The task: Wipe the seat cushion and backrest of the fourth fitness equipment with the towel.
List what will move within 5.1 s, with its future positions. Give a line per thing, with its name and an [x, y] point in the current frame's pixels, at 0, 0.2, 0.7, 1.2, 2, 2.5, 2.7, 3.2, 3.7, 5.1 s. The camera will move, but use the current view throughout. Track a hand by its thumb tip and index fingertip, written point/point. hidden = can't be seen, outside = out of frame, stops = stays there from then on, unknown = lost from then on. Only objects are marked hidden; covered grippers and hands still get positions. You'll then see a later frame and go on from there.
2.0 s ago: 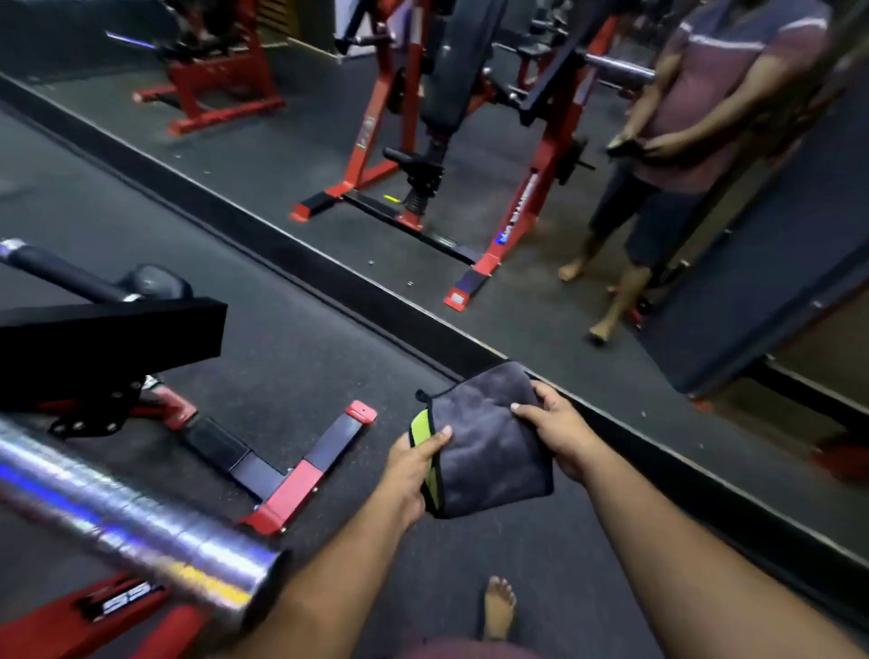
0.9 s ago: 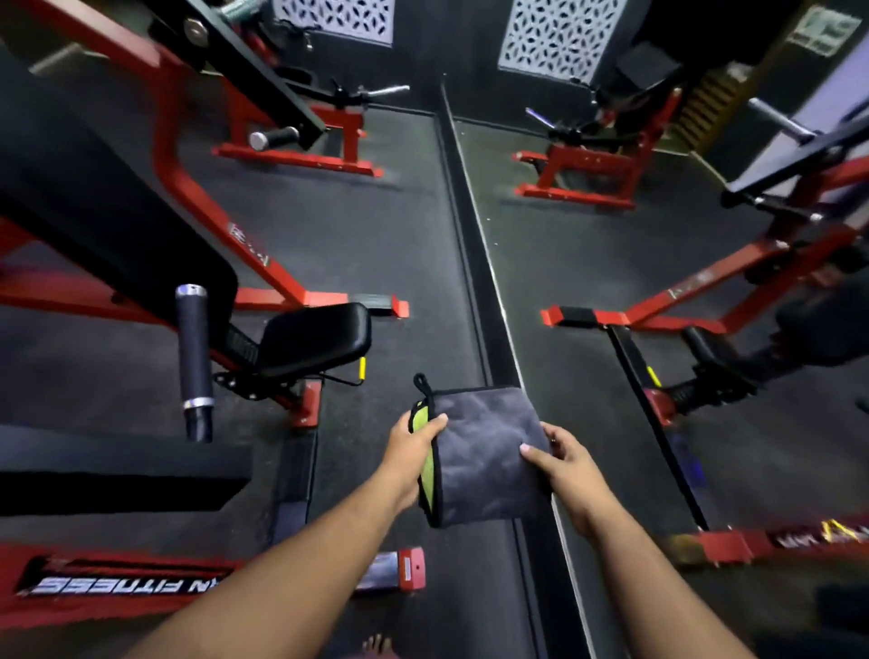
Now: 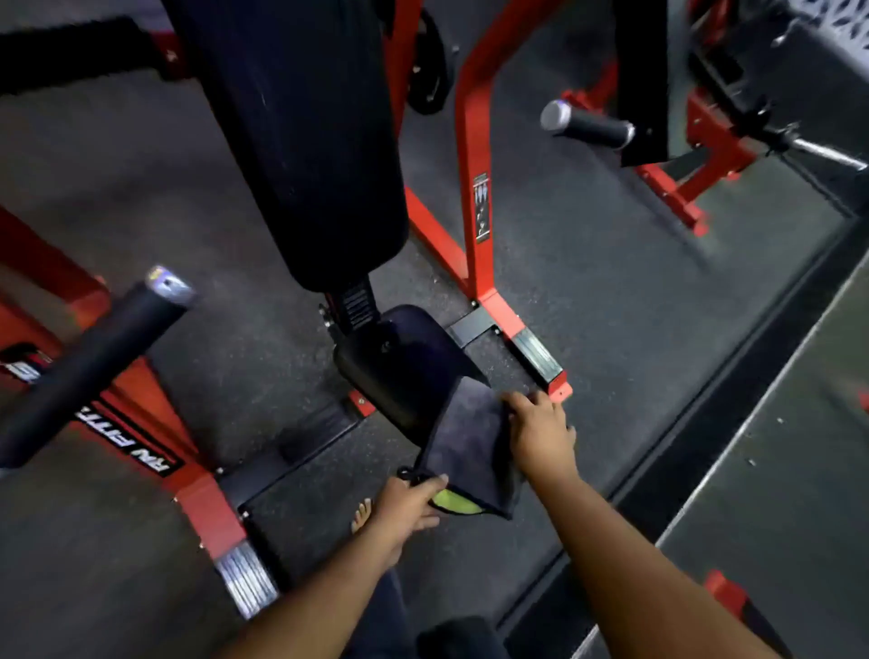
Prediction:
gray and lime green towel: [471, 448] [473, 400] [459, 380] [447, 364] [454, 365] [436, 348] [417, 330] [421, 331] [392, 333] [375, 364]
left hand: [447, 479]/[442, 480] [469, 444]/[465, 446] [409, 381]/[392, 370] [413, 377]/[389, 366] [418, 377]/[389, 365] [417, 378]/[389, 366] [417, 379]/[388, 366] [416, 378]/[386, 365] [419, 378]/[386, 367] [420, 426]/[380, 427]
right hand: [521, 418]/[503, 399] [489, 369]/[472, 357] [433, 394]/[438, 359] [415, 364]/[414, 332] [437, 364]/[426, 337] [419, 348]/[409, 323] [398, 334]/[388, 311] [400, 339]/[390, 315] [374, 348]/[353, 331] [361, 379]/[342, 363]

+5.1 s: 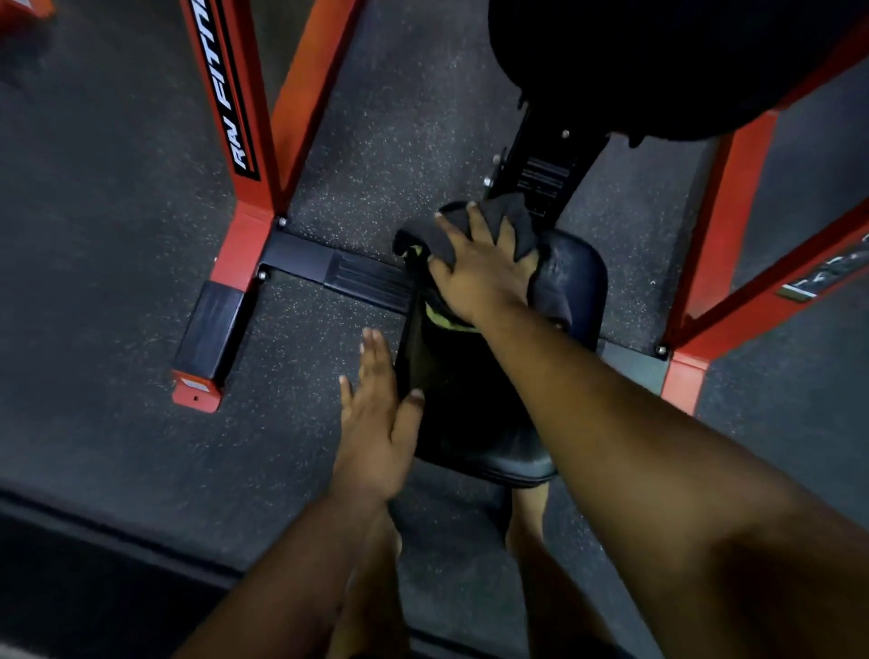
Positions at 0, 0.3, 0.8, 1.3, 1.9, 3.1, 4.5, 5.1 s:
gray and lime green towel: [470, 264] [513, 435] [548, 406] [559, 382] [566, 289] [504, 237] [714, 422] hidden
left hand: [411, 394]/[374, 333] [389, 379]/[360, 316] [461, 359]/[437, 298] [490, 350]/[468, 288] [489, 353]/[467, 289] [484, 350]/[449, 279] [717, 439]/[590, 395] unknown
right hand: [433, 259]/[437, 218] [475, 485]/[446, 415] [517, 407]/[529, 348] [550, 357]/[565, 314] [542, 265]/[557, 224] [462, 228]/[466, 188] [623, 500]/[637, 363] unknown

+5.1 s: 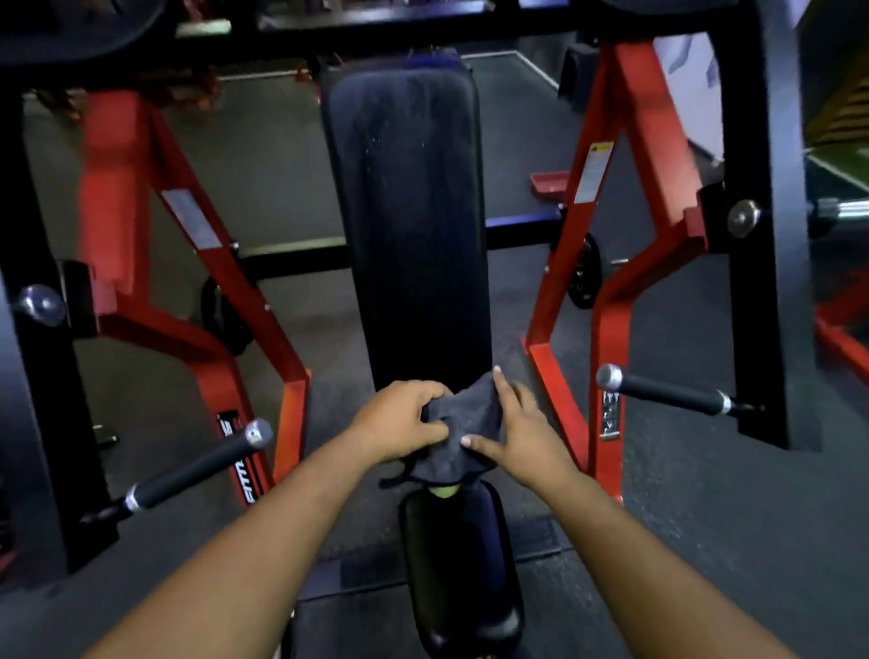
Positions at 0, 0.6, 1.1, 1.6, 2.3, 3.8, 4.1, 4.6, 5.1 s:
gray and lime green towel: [458, 433] [382, 297] [418, 148] [427, 158] [434, 125] [380, 175] [423, 160] [440, 186] [396, 205]
left hand: [441, 429]/[453, 418] [349, 259]/[363, 234] [370, 130]/[362, 115] [378, 130]/[376, 75] [378, 141]/[379, 83] [323, 128]/[326, 75] [356, 160]/[367, 111] [366, 165]/[373, 105] [340, 140]/[355, 85]
right hand: [461, 439]/[497, 368] [415, 284]/[426, 284] [411, 97]/[451, 60] [388, 138]/[437, 110] [403, 110]/[435, 53] [339, 183]/[353, 130] [407, 129]/[443, 90] [427, 158]/[469, 128] [382, 171]/[429, 155]

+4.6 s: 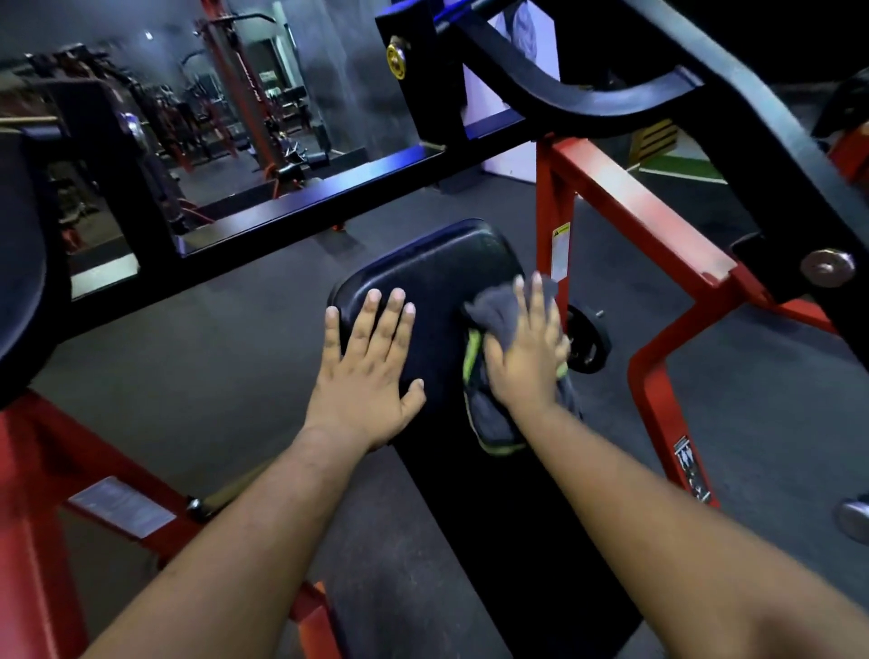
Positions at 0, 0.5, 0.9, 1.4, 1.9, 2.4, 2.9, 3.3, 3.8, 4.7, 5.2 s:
gray and lime green towel: [516, 363] [477, 413] [482, 459] [554, 453] [511, 483] [545, 528] [575, 506] [594, 538] outside [499, 370] [470, 317]
left hand: [418, 380]/[401, 305] [398, 378]/[388, 297] [409, 426]/[412, 353] [458, 421]/[472, 356] [486, 459]/[498, 390] [509, 505]/[520, 436] [515, 500]/[529, 433] [554, 559]/[572, 497] [540, 565]/[557, 507] [430, 415]/[414, 345] [411, 434]/[376, 362]
right hand: [487, 337]/[518, 282] [440, 378]/[491, 334] [443, 461]/[473, 401] [536, 446]/[559, 389] [460, 483]/[485, 434] [513, 530]/[547, 477] [555, 487]/[593, 446] [568, 530]/[603, 483] [576, 641]/[624, 642] [454, 392]/[468, 324] [434, 336]/[431, 261]

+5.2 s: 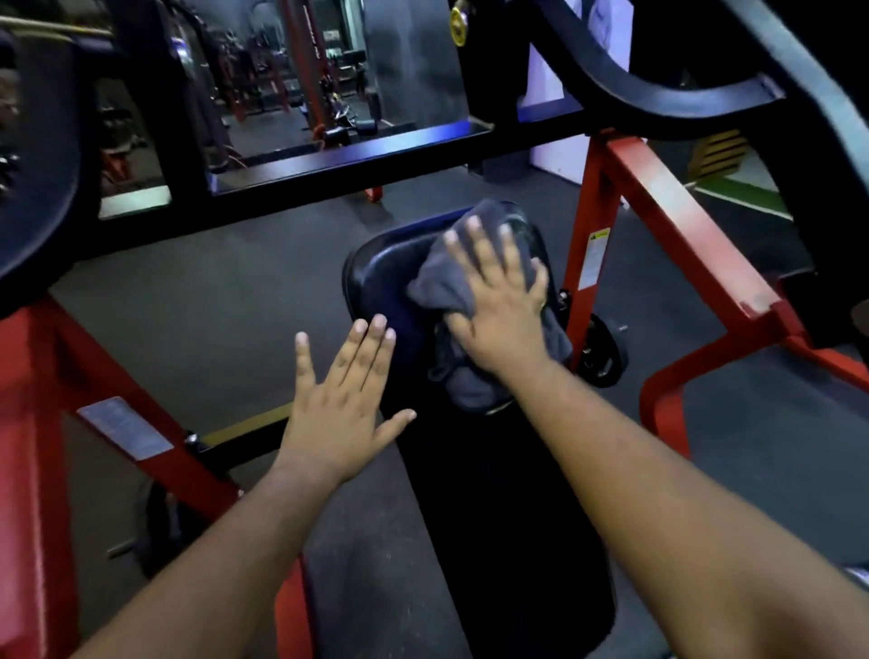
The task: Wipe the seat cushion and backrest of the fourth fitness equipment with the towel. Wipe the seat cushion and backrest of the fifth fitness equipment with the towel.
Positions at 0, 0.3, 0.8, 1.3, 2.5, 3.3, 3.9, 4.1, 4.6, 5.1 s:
gray and lime green towel: [486, 302] [425, 288] [438, 298] [458, 448] [562, 528] [565, 504] outside outside outside outside
left hand: [406, 408]/[383, 330] [388, 423]/[362, 349] [377, 431]/[360, 363] [393, 514]/[379, 491] [499, 532]/[513, 468] [500, 540]/[505, 459] outside outside outside outside
right hand: [445, 315]/[457, 238] [366, 303]/[362, 223] [389, 329]/[397, 252] [411, 474]/[426, 414] [546, 495]/[594, 471] [534, 528]/[556, 467] outside outside outside outside

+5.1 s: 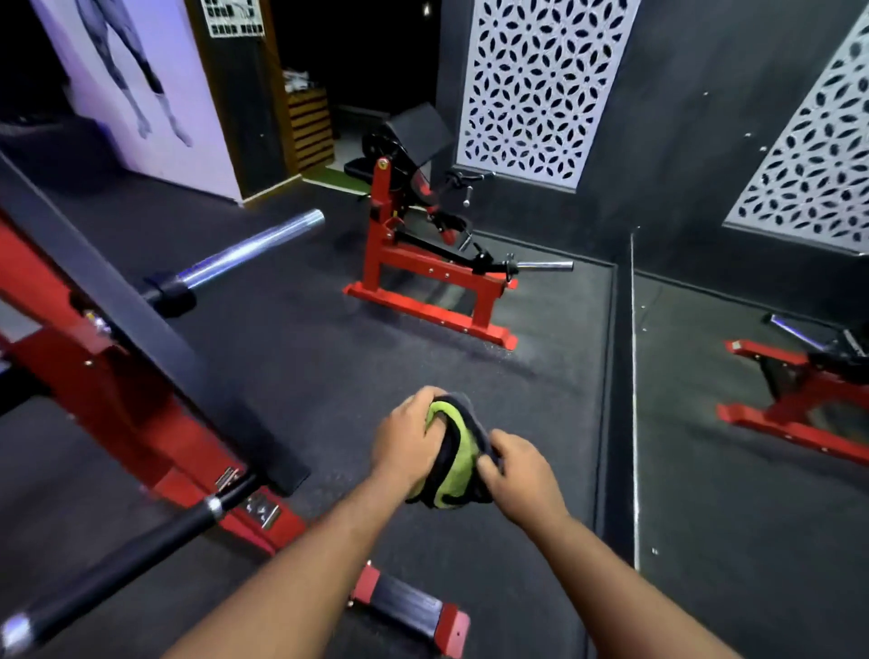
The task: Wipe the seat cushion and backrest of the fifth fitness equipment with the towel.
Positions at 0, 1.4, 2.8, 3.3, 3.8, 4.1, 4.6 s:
gray and lime green towel: [452, 452] [436, 210] [352, 113] [371, 107] [389, 120] [391, 120] [409, 117]
left hand: [438, 419]/[446, 401] [427, 197]/[431, 198] [340, 102]/[338, 103] [361, 95]/[359, 101] [381, 110]/[382, 121] [389, 111]/[392, 116] [407, 107]/[406, 108]
right hand: [481, 460]/[496, 467] [436, 198]/[434, 196] [368, 104]/[369, 107] [388, 101]/[395, 103] [378, 117]/[393, 114] [388, 116]/[400, 113] [408, 109]/[419, 109]

